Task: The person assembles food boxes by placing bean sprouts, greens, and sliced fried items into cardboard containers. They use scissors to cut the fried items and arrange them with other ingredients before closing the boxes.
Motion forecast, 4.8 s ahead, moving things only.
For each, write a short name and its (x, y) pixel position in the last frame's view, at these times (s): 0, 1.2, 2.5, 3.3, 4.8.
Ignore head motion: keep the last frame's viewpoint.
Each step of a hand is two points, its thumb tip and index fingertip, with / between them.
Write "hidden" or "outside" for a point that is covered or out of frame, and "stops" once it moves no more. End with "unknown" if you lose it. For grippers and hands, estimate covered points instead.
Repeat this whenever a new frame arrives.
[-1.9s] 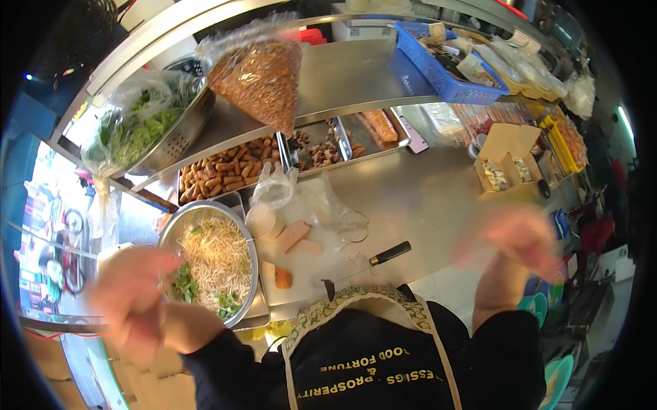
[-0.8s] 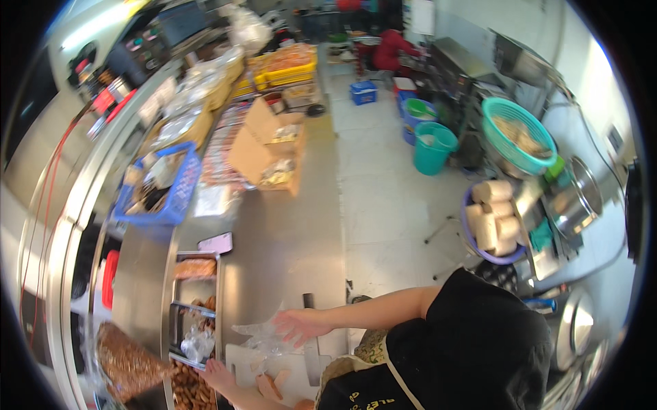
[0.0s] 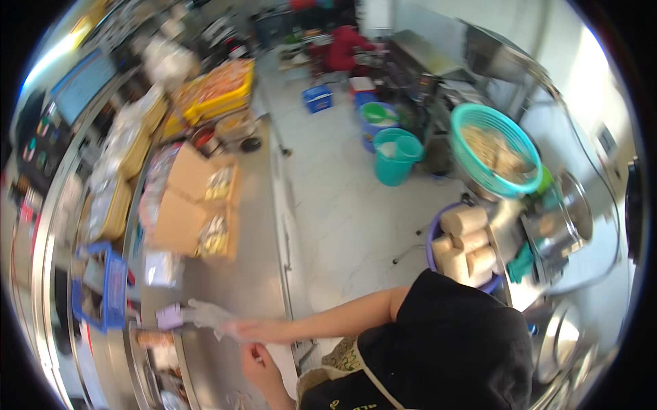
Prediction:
left hand: (261, 347)/(259, 346) (175, 402)/(167, 401) (326, 103)/(330, 102) (366, 63)/(383, 68) (333, 158)/(331, 164)
right hand: (236, 336)/(218, 327) (248, 331)/(247, 324) (332, 109)/(332, 109) (375, 82)/(373, 82) unknown

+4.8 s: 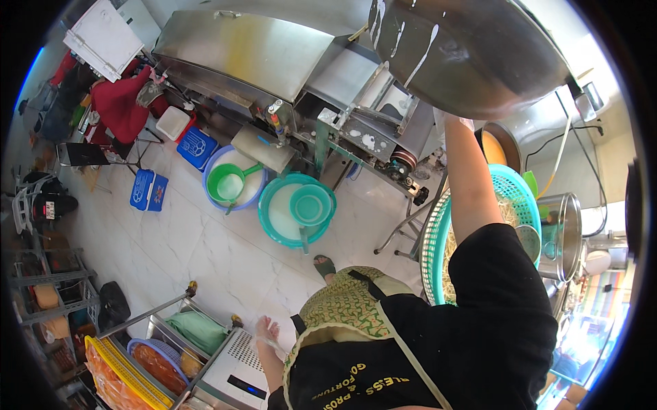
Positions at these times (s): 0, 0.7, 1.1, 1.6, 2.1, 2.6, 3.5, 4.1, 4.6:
left hand: (260, 316)/(263, 316) (265, 329)/(268, 329) (266, 327)/(269, 327) (267, 323)/(271, 325) (271, 321)/(274, 323) (266, 324)/(271, 325) (266, 320)/(270, 320) stops

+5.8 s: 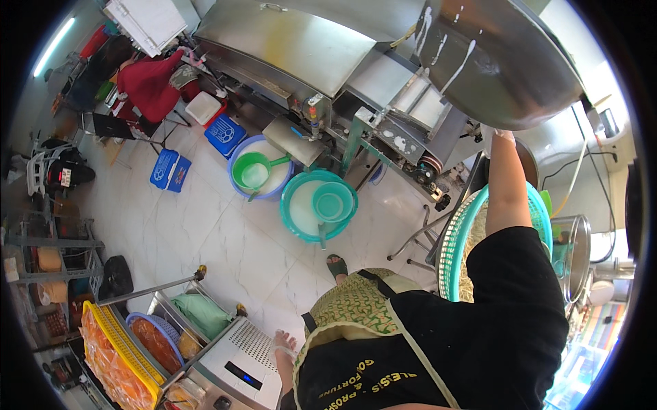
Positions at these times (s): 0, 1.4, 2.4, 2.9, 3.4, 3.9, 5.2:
left hand: (277, 328)/(282, 329) (276, 327)/(283, 327) outside outside outside outside outside

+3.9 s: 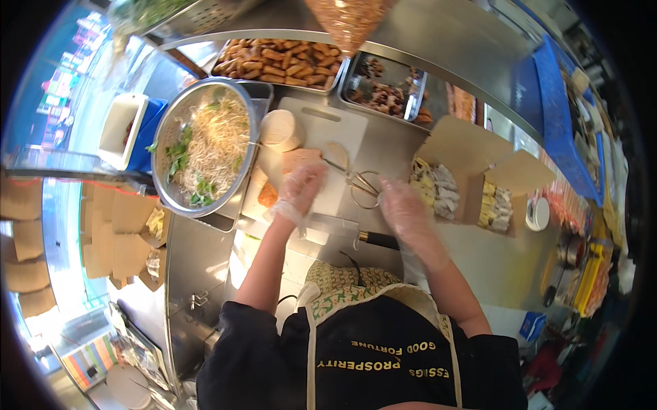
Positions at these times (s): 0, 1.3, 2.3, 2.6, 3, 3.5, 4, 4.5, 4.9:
metal scissors: (355, 180) (286, 173) (284, 189) (308, 186) (263, 186) (222, 177) (287, 183) (474, 247) (480, 237)
left hand: (322, 180)/(325, 171) (198, 147)/(200, 134) (228, 173)/(238, 149) (222, 167)/(225, 151) (240, 159)/(240, 142) (207, 145)/(208, 130) (208, 140)/(207, 122) (448, 194)/(440, 170) (451, 213)/(452, 169)
right hand: (395, 194)/(389, 175) (297, 197)/(300, 174) (291, 215)/(294, 195) (306, 210)/(312, 190) (265, 212)/(268, 202) (220, 161)/(215, 192) (287, 197)/(281, 213) (477, 247)/(457, 259) (481, 241)/(461, 251)

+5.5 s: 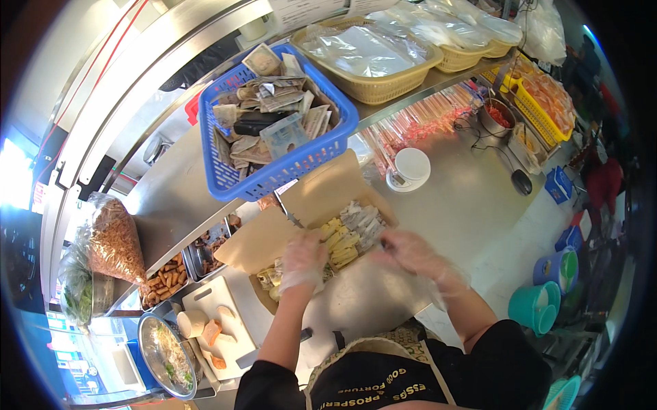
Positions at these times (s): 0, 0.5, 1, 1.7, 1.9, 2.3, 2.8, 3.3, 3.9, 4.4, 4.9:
metal scissors: (382, 242) (389, 203) (423, 222) (260, 336) (261, 346) (260, 340) (287, 342) (382, 286) (392, 232) (395, 231) (404, 235)
left hand: (325, 250)/(320, 236) (380, 228)/(372, 215) (309, 261)/(304, 247) (182, 358)/(175, 355) (179, 358)/(171, 351) (182, 354)/(176, 348) (153, 353)/(153, 348) (288, 248)/(281, 227) (372, 229)/(353, 202) (359, 212)/(357, 197) (357, 214)/(356, 194)
right hand: (373, 252)/(380, 246) (391, 214)/(394, 208) (405, 230)/(410, 228) (240, 352)/(239, 346) (240, 361)/(240, 354) (238, 358)/(239, 351) (271, 357)/(273, 350) (368, 300)/(375, 292) (388, 242)/(401, 240) (389, 245)/(405, 236) (396, 251)/(417, 242)

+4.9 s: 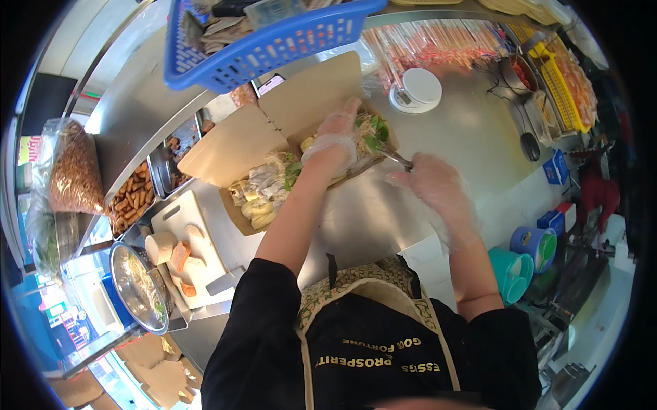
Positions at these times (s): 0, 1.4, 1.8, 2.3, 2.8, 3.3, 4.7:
metal scissors: (400, 160) (206, 203) (205, 216) (212, 219) stops
black-handled cleaver: (230, 279) (230, 279) (230, 279) (230, 279) (230, 279) (230, 279) (198, 255)
long fried sausage loaf: (243, 96) (243, 96) (243, 96) (243, 96) (243, 96) (213, 120) (204, 277)
small orange fried sausage end piece: (188, 290) (190, 282) (193, 275) hidden hidden hidden (181, 221)
left hand: (350, 127)/(352, 105) (200, 281)/(190, 276) (203, 273)/(194, 263) (193, 180)/(195, 166) (226, 113)/(228, 100) (210, 124)/(208, 104) (212, 297)/(202, 286)
right hand: (392, 177)/(416, 171) (210, 214)/(207, 208) (213, 228)/(209, 220) (307, 207)/(302, 195) (354, 238)/(354, 229) (279, 255)/(278, 246) (228, 241)/(229, 238)

